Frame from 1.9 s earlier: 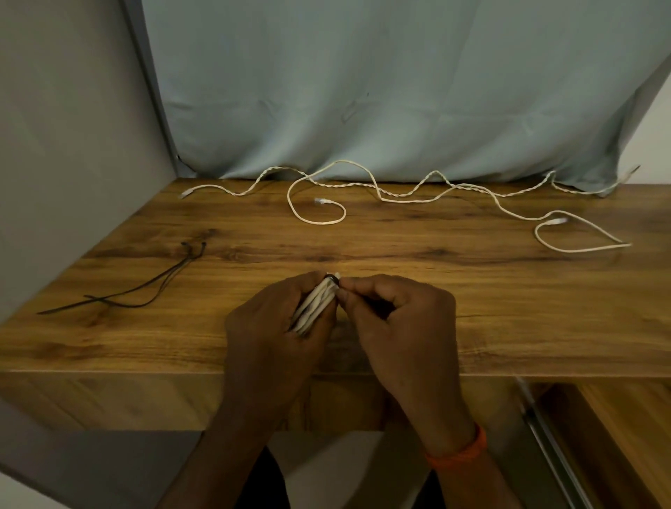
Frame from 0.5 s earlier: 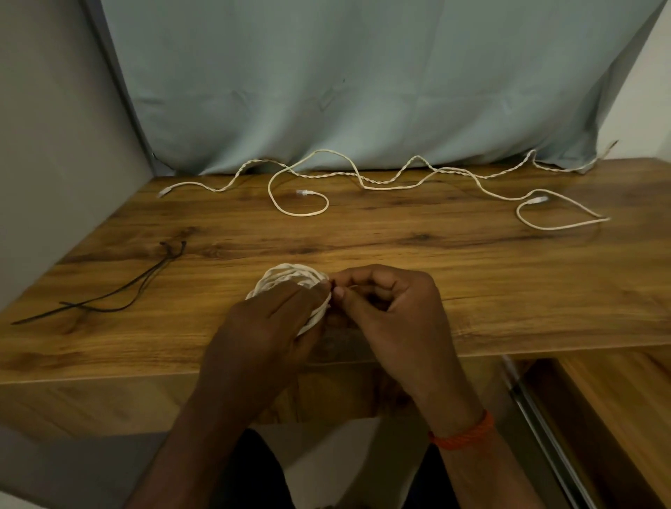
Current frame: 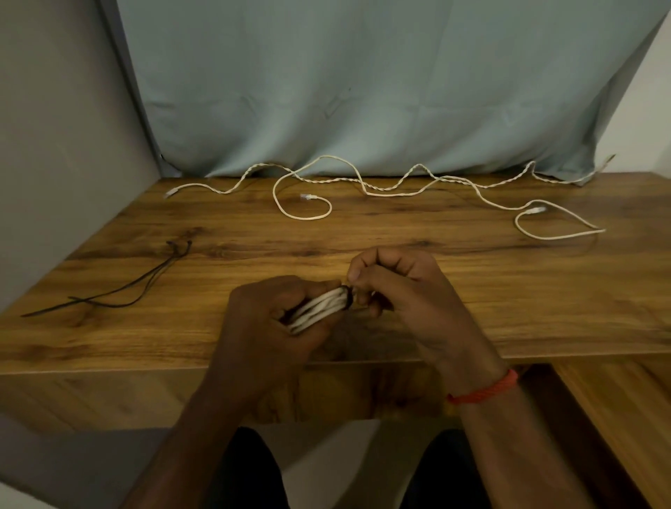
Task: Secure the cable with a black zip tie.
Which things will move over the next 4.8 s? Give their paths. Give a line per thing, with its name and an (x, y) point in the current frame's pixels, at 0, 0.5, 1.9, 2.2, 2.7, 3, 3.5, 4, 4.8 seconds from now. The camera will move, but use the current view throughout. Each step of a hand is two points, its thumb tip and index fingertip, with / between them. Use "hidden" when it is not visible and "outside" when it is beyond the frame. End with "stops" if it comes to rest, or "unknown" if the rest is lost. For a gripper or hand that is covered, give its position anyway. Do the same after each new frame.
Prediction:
twisted white cable coil: (320, 310) (320, 302) (350, 324) (372, 321) (379, 328) (373, 323) (375, 321) (411, 330) (556, 342)
black zip tie: (348, 295) (348, 281) (358, 271) (386, 260) (383, 273) (376, 269) (387, 282) (422, 284) (592, 267)
left hand: (339, 312)/(339, 286) (341, 299)/(337, 299) (333, 278)/(349, 286) (370, 283)/(378, 274) (386, 300)/(382, 283) (368, 293)/(381, 275) (387, 302)/(394, 280) (407, 292)/(401, 289) (577, 284)/(550, 251)
right hand: (353, 275)/(350, 283) (352, 247)/(353, 258) (375, 238)/(370, 245) (400, 213)/(394, 223) (395, 224)/(391, 233) (395, 223)/(391, 231) (376, 246)/(384, 238) (436, 272)/(397, 275) (586, 273)/(572, 299)

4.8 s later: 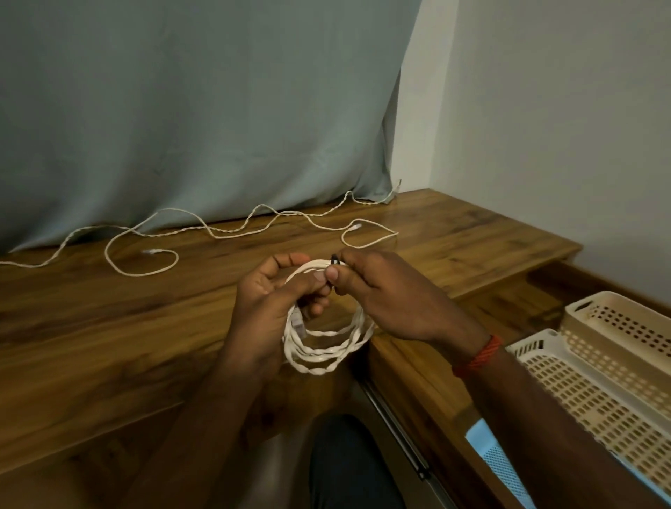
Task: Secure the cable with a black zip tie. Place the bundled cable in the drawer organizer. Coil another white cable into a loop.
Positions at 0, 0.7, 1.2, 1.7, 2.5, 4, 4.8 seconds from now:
twisted white cable coil: (326, 318) (481, 260) (616, 280) (633, 306) (646, 354) hidden hidden
black zip tie: (334, 261) (502, 237) (643, 269) (661, 302) hidden hidden hidden
left hand: (323, 275)/(313, 257) (465, 236)/(465, 250) (592, 277)/(600, 283) (615, 297)/(603, 283) (633, 352)/(629, 330) (434, 254)/(424, 241) (203, 250)/(188, 255)
right hand: (329, 266)/(333, 286) (510, 225)/(494, 246) (653, 255)/(628, 278) outside/(654, 311) (663, 371)/outside (464, 236)/(479, 237) (215, 266)/(232, 260)

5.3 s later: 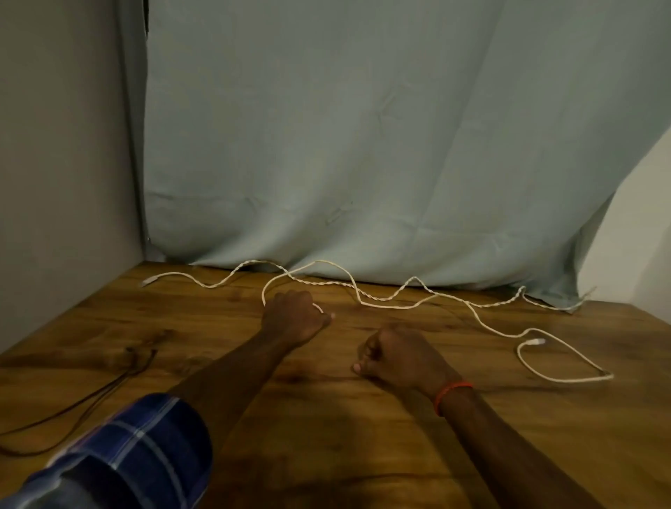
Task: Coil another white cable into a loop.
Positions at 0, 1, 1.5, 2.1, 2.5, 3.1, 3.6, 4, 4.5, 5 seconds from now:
smooth white ethernet cable: (417, 303) (470, 367) (441, 349) (474, 410) (483, 376) (337, 404) (379, 350) (382, 294) (412, 395) (342, 351)
left hand: (336, 312)/(308, 307) (299, 254)/(288, 292) (292, 236)/(308, 258) (319, 318)/(326, 338) (292, 275)/(327, 298) (247, 237)/(258, 265) (299, 279)/(287, 316) (311, 298)/(294, 338) (315, 282)/(336, 307) (284, 271)/(288, 284)
right hand: (352, 366)/(369, 370) (334, 328)/(344, 268) (287, 354)/(293, 361) (353, 312)/(383, 325) (326, 298)/(315, 300) (347, 392)/(345, 425) (395, 328)/(416, 355) (401, 302)/(384, 310) (334, 297)/(320, 308) (325, 366)/(320, 391)

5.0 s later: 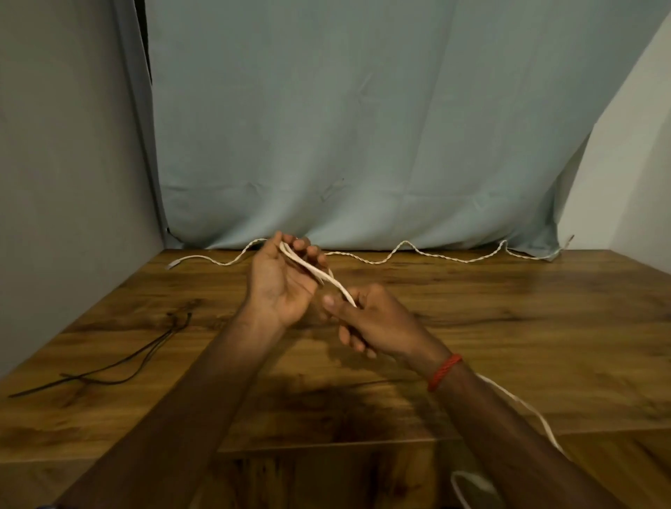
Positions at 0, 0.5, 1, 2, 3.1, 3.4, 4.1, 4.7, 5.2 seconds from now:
smooth white ethernet cable: (335, 283) (318, 283) (334, 267) (324, 275) (271, 226) (304, 250) (312, 248) (287, 245) (300, 259)
left hand: (287, 232)/(291, 241) (276, 222)/(277, 233) (315, 236)/(328, 248) (312, 219)/(340, 222) (233, 189)/(233, 210) (282, 209)/(283, 232) (283, 203)/(319, 237) (249, 211)/(262, 229) (261, 217)/(271, 246)
right hand: (325, 298)/(323, 317) (376, 300)/(394, 322) (359, 221)/(355, 234) (318, 246)/(312, 212) (435, 292)/(445, 311) (423, 234)/(428, 245) (304, 283)/(299, 266) (371, 311)/(369, 320) (392, 255)/(402, 286)

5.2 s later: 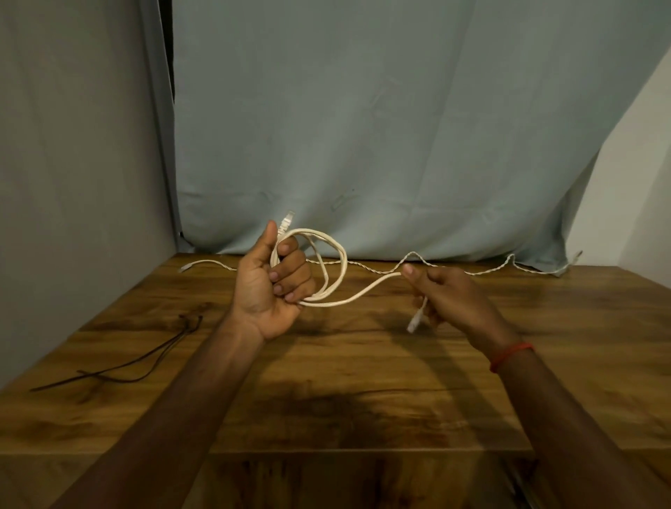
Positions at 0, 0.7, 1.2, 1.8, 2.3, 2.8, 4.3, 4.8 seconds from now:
smooth white ethernet cable: (312, 267) (343, 307) (334, 304) (329, 319) (337, 323) (312, 324) (260, 321) (255, 328)
left hand: (277, 225)/(286, 253) (285, 232)/(323, 285) (314, 248)/(313, 284) (321, 287)/(316, 306) (316, 304)/(329, 309) (289, 303)/(290, 308) (229, 298)/(244, 304) (216, 296)/(239, 324)
right hand: (402, 266)/(410, 296) (345, 264)/(346, 244) (322, 267)/(315, 248) (340, 286)/(336, 285) (338, 287)/(333, 284) (303, 299)/(322, 293) (274, 284)/(263, 294) (274, 289)/(260, 294)

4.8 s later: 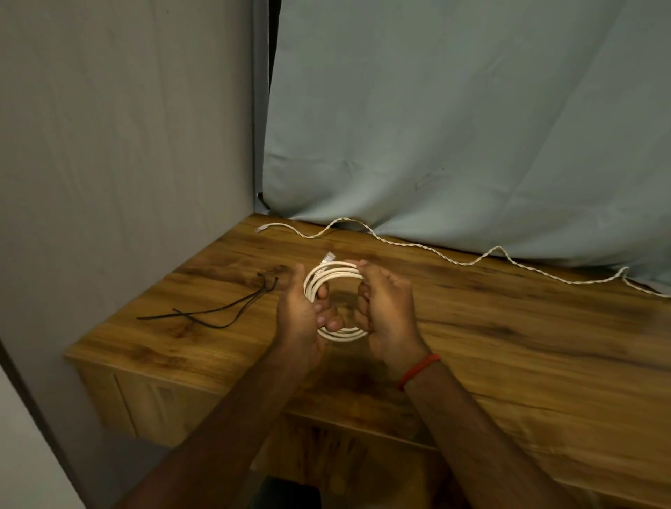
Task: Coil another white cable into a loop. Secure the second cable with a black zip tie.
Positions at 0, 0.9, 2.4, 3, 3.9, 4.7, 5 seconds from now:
smooth white ethernet cable: (338, 300) (286, 267) (346, 278) (368, 284) (360, 286) (402, 302) (410, 305)
black zip tie: (212, 310) (212, 310) (233, 311) (284, 300) (408, 274) (521, 307) (530, 308)
black zip tie: (235, 318) (235, 318) (261, 276) (300, 304) stops
left hand: (302, 262)/(325, 294) (249, 228)/(245, 258) (314, 233)/(315, 266) (338, 239)/(351, 257) (330, 246)/(341, 256) (384, 256)/(384, 266) (394, 263)/(408, 279)
right hand: (360, 264)/(346, 267) (258, 324)/(260, 314) (280, 332)/(273, 302) (324, 336)/(319, 321) (417, 277)/(409, 275) (412, 288)/(409, 296) (415, 287)/(416, 299)

